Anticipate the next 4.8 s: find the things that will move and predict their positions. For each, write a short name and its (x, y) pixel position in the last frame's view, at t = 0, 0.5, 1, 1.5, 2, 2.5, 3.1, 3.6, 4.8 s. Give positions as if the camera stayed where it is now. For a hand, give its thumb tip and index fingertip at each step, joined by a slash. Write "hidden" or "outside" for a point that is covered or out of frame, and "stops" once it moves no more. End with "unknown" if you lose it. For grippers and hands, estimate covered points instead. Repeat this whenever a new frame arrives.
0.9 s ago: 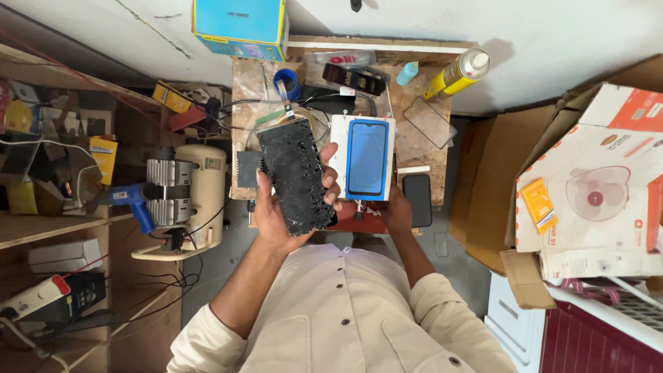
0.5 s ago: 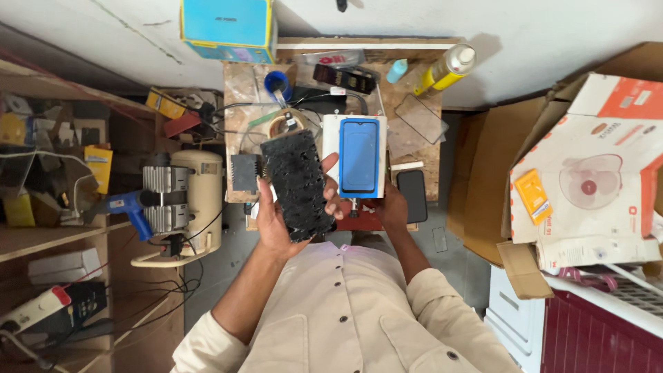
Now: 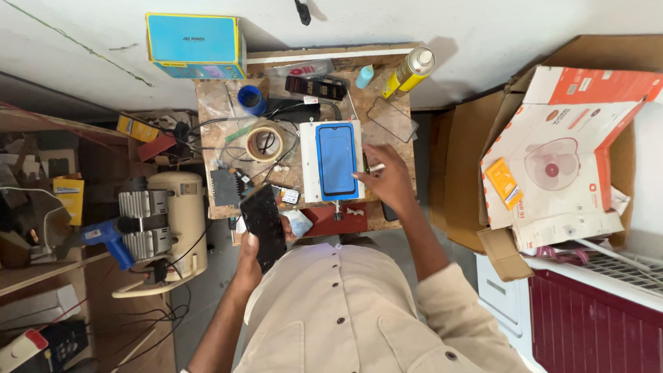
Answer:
cracked black phone display: (263, 226) (221, 256) (206, 259) (228, 203) (218, 182) (216, 185) (224, 183) (230, 188) (230, 188)
wooden drawer with red mat: (323, 221) (323, 221) (323, 221) (323, 221) (323, 221) (323, 221) (323, 221) (319, 219) (330, 248)
left hand: (251, 234)/(278, 201) (209, 264)/(231, 233) (203, 266)/(214, 242) (229, 199)/(218, 186) (222, 176)/(205, 156) (219, 183)/(195, 159) (220, 176)/(200, 162) (215, 229)/(210, 216) (319, 277)/(314, 265)
right hand: (354, 178)/(363, 145) (331, 175)/(340, 124) (343, 167)/(354, 135) (373, 236)/(373, 227) (380, 294)/(377, 287) (378, 288)/(375, 282) (380, 284)/(377, 283) (363, 232)/(370, 217) (379, 278)/(374, 259)

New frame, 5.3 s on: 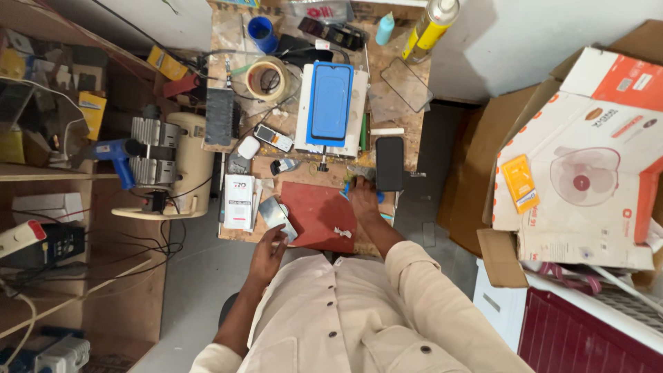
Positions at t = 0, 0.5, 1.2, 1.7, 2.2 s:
blue rotary glue remover tool: (363, 193) (365, 239) (374, 165) (392, 114) (404, 110)
wooden drawer with red mat: (308, 210) (301, 183) hidden hidden hidden
left hand: (287, 240)/(284, 226) (269, 216)/(268, 200) (324, 104)/(315, 51) (325, 109)/(319, 59) (324, 109)/(321, 67)
right hand: (355, 189)/(355, 180) (350, 236)/(350, 218) (355, 160)/(374, 151) (385, 114)/(396, 84) (391, 115)/(402, 83)

